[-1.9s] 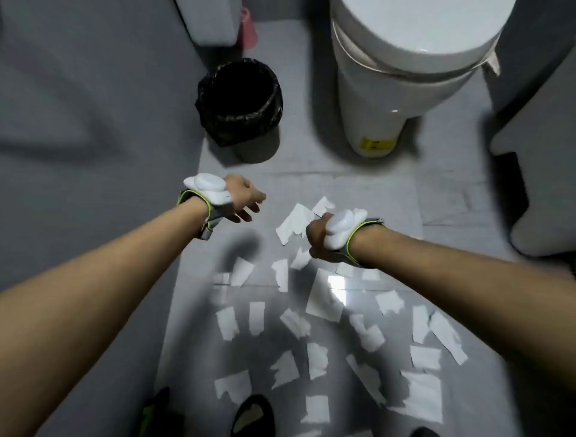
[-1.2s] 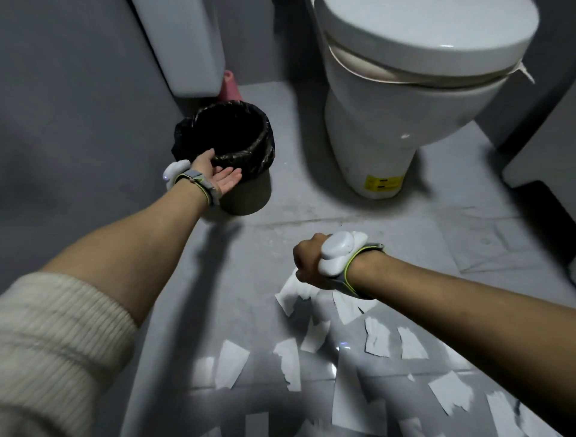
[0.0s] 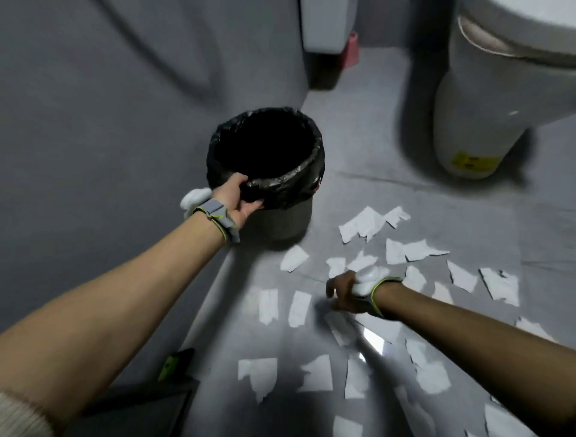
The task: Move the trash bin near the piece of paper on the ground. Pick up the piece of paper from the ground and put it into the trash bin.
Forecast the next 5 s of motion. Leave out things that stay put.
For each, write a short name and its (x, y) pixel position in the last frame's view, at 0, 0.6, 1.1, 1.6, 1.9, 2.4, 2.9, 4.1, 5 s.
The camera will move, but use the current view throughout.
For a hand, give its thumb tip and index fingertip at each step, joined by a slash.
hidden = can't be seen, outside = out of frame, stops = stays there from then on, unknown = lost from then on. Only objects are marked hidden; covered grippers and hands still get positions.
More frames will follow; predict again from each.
trash bin with black liner: (268, 171) (246, 200) (251, 204) (258, 225) (254, 227) (257, 234) stops
small tapered white paper scrap: (293, 258) (286, 265) (295, 281) (298, 214) (268, 203) hidden hidden hidden hidden
wide jagged white paper scrap: (259, 376) (259, 376) (259, 376) (259, 376) (259, 376) (259, 376) (265, 384) (249, 222) hidden
notched white paper scrap: (317, 375) (317, 375) (317, 375) (317, 375) (317, 375) (317, 375) (308, 384) (285, 254) hidden
left hand: (250, 181)/(254, 182) (227, 209)/(230, 206) (233, 215)/(234, 212) (239, 231)/(238, 230) (236, 234)/(239, 233) (246, 259)/(252, 262) (264, 385)/(263, 355) (239, 215)/(241, 209) (265, 309)/(269, 292)
right hand: (332, 306)/(331, 298) (295, 279)/(292, 261) (300, 285)/(300, 279) (298, 220)/(294, 221) (265, 204)/(264, 197) (309, 241)/(303, 240) (315, 380)/(310, 363) (290, 261)/(294, 263) (304, 288)/(298, 289)

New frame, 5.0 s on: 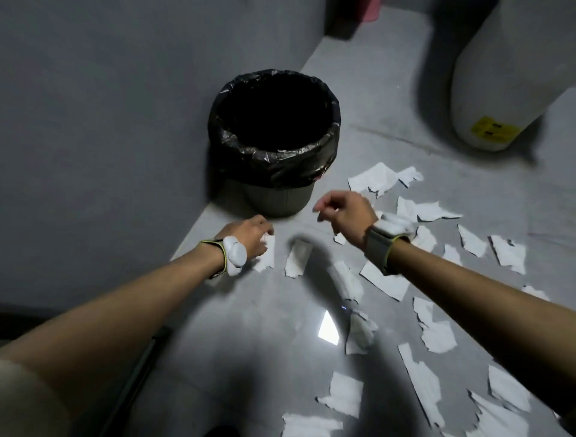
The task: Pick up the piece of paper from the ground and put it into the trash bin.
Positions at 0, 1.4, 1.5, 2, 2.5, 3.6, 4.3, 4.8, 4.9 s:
trash bin with black liner: (275, 140) (275, 140) (275, 140) (275, 140) (275, 140) (275, 140) (275, 140) (283, 155) (277, 177)
creased rectangular white paper scrap: (265, 253) (255, 137) hidden hidden hidden hidden hidden hidden hidden
narrow rectangular white paper scrap: (298, 258) (310, 215) (318, 187) (297, 141) hidden hidden hidden hidden hidden
creased oblong white paper scrap: (346, 281) (346, 281) (346, 281) (346, 281) (346, 281) (385, 153) hidden hidden hidden
ragged oblong white paper scrap: (361, 332) (361, 332) (361, 332) (361, 332) (361, 332) (348, 259) hidden hidden hidden
left hand: (264, 248)/(270, 231) (257, 122)/(260, 103) (247, 119)/(257, 101) (257, 133)/(258, 114) (344, 257)/(350, 238) (364, 154)/(359, 152) (240, 114)/(248, 102) (264, 108)/(273, 108) (275, 104)/(282, 105)
right hand: (322, 220)/(315, 220) (315, 211)/(314, 210) (319, 184)/(320, 186) (321, 120)/(317, 108) (369, 289)/(370, 282) (353, 260)/(361, 258) (317, 117)/(317, 94) (322, 151)/(324, 151) (324, 165)/(324, 165)

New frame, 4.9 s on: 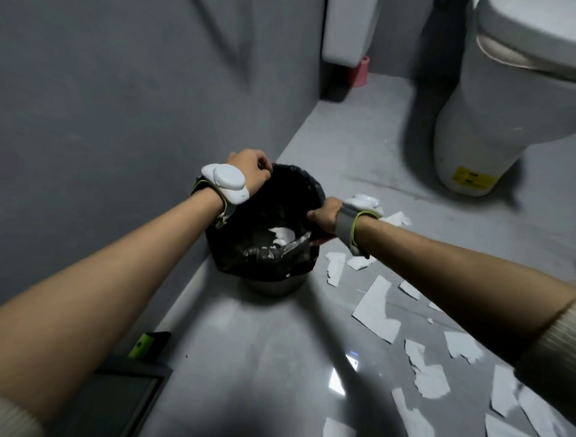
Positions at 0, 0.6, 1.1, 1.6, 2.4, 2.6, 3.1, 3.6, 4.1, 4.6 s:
trash bin with black liner: (268, 229) (248, 253) stops
square white paper scrap: (338, 428) (338, 428) (338, 428) outside (259, 252) hidden hidden hidden hidden hidden
triangular white paper scrap: outside outside outside outside (302, 316) (277, 250) hidden hidden hidden hidden
elongated torn white paper scrap: outside outside outside outside outside outside outside outside (336, 338) (254, 273)
long pointed white paper strip: (411, 414) (411, 414) (411, 414) (411, 414) (411, 414) (411, 414) (411, 414) (389, 406) (366, 322) (283, 225)
left hand: (265, 173)/(271, 172) (341, 209)/(346, 211) (362, 385)/(368, 362) outside/(340, 431) (247, 247)/(249, 234) (229, 242)/(240, 226) (338, 382)/(348, 368) outside (337, 335)/(328, 326) (235, 246)/(221, 223)
right hand: (308, 218)/(308, 217) (331, 277)/(328, 287) outside outside (305, 303)/(309, 303) (287, 243)/(286, 240) (387, 380)/(397, 362) (392, 424)/(398, 427) (379, 321)/(390, 321) (296, 229)/(294, 220)

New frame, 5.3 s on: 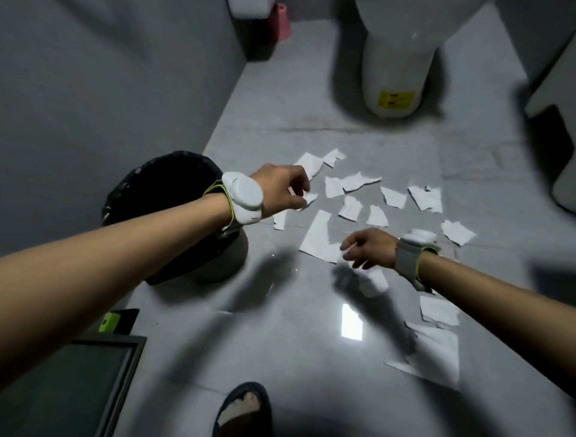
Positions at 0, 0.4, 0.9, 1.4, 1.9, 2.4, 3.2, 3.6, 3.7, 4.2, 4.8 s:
large jagged white paper piece: (432, 356) (432, 356) (415, 369) (339, 276) (241, 174) (183, 220) hidden hidden hidden hidden hidden
small white paper scrap: (355, 264) (355, 264) (358, 272) (351, 173) (194, 154) hidden hidden hidden hidden hidden hidden
rounded white paper scrap: (373, 282) (373, 282) (373, 282) (373, 282) (373, 282) (373, 282) (365, 289) (351, 254) (340, 246) (251, 183) hidden
large L-shaped white paper piece: (320, 239) (320, 239) (320, 239) (320, 239) (320, 239) (320, 239) (322, 236) (321, 243) (317, 220) (195, 168) (191, 218)
left hand: (305, 202)/(308, 192) (355, 252)/(361, 237) (356, 271)/(353, 267) (360, 183)/(354, 187) (194, 149)/(187, 156) (149, 179)/(154, 171) (321, 253)/(323, 233) (312, 239)/(314, 239) (306, 223)/(310, 220) (187, 172)/(193, 168) (167, 167)/(177, 143)
right hand: (351, 264)/(349, 259) (415, 329)/(417, 316) (408, 342)/(408, 337) (348, 256)/(351, 261) (248, 180)/(247, 182) (201, 180)/(197, 165) (362, 282)/(362, 276) (353, 262)/(355, 257) (343, 256)/(345, 249) (255, 182)/(256, 176) (232, 164)/(219, 160)

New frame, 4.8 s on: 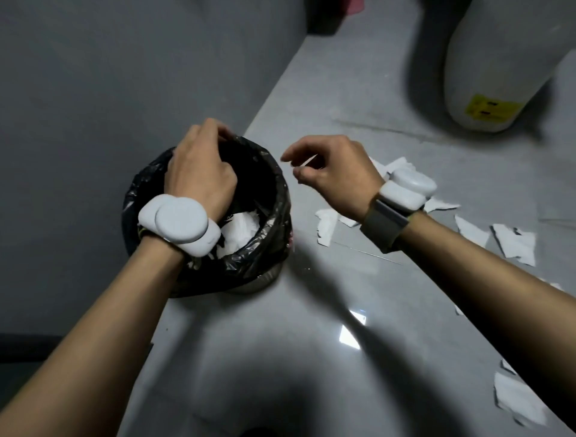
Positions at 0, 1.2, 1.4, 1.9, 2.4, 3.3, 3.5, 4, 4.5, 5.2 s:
trash bin with black liner: (218, 218) (218, 218) (218, 218) (218, 218) (218, 218) (221, 214) (238, 195) (237, 166) stops
narrow ragged white paper scrap: (326, 226) (335, 227) (334, 232) (351, 235) (317, 155) hidden hidden hidden hidden hidden
small trapezoid white paper scrap: (445, 252) (445, 252) (439, 252) (425, 269) (354, 219) hidden hidden hidden hidden hidden
rectangular white paper scrap: (519, 398) (519, 398) (519, 398) (519, 398) (519, 398) (519, 398) (519, 398) (519, 398) (508, 395) (502, 395)
small jagged square white paper scrap: (469, 302) (469, 302) (469, 302) (469, 302) (469, 302) (469, 302) (469, 302) (469, 302) (469, 302) (464, 318)
left hand: (221, 161)/(238, 130) (330, 232)/(329, 226) (329, 231)/(327, 229) (347, 223)/(350, 217) (312, 147)/(309, 143) (204, 190)/(213, 183) (225, 181)/(232, 176) (349, 178)/(352, 173) (440, 292)/(445, 277) (461, 312)/(456, 309)
right hand: (306, 172)/(290, 162) (445, 258)/(436, 254) (456, 249)/(447, 243) (433, 273)/(426, 269) (349, 219)/(352, 217) (271, 198)/(278, 210) (288, 178)/(296, 192) (390, 213)/(384, 211) (512, 392)/(514, 381) (506, 399)/(502, 391)

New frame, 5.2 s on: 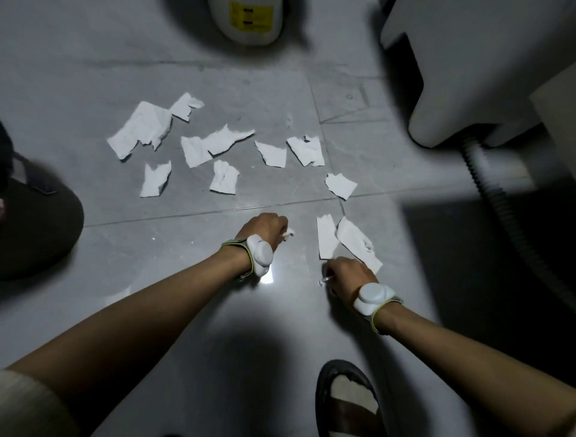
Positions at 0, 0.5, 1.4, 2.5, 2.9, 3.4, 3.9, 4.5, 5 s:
rectangular white paper scrap: (325, 280) (204, 223) hidden hidden hidden hidden hidden hidden hidden
small jagged square white paper scrap: (287, 234) (126, 113) hidden hidden hidden hidden hidden hidden hidden
small pointed white paper scrap: (156, 179) (156, 179) (156, 179) (161, 177) (163, 208) (56, 51) hidden hidden hidden
short white paper strip: (327, 236) (327, 236) (327, 236) (265, 230) (247, 228) (226, 226) outside hidden hidden
long crinkled white paper strip: (358, 243) (358, 243) (358, 243) (358, 243) (358, 243) (358, 243) (358, 243) (358, 243) (340, 260)
left hand: (281, 231)/(279, 230) (121, 114)/(127, 102) outside (166, 202)/(158, 177) (150, 199)/(150, 199) (20, 41)/(31, 35) outside (173, 120)/(179, 101) (217, 196)/(222, 177)
right hand: (327, 282)/(324, 278) (197, 215)/(206, 221) (71, 130)/(56, 114) (267, 214)/(263, 212) (246, 243)/(249, 214) (217, 208)/(211, 211) outside (267, 181)/(261, 175) (327, 234)/(325, 232)

